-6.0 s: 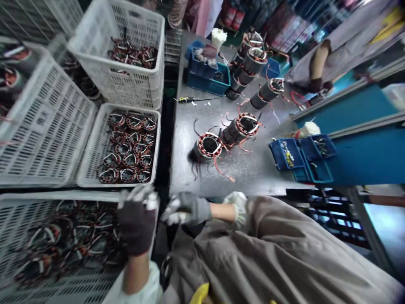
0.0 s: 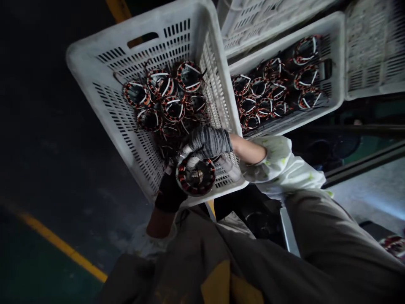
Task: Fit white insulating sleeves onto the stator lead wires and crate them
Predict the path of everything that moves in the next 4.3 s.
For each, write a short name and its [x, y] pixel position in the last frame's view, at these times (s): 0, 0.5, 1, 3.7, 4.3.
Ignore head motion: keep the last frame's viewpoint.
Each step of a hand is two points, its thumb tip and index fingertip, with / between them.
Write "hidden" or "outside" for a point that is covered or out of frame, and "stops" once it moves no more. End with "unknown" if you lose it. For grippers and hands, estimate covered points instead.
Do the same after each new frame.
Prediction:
wound stator with lead wires: hidden hidden hidden [341, 192] [357, 204]

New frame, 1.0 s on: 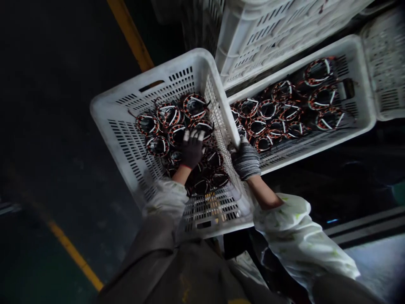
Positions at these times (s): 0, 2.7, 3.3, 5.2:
wound stator with lead wires: hidden [392, 245] outside hidden
left hand: [203, 146]/[201, 135] [385, 263]/[385, 241] outside/[403, 265] unknown
right hand: [231, 148]/[239, 134] outside outside unknown

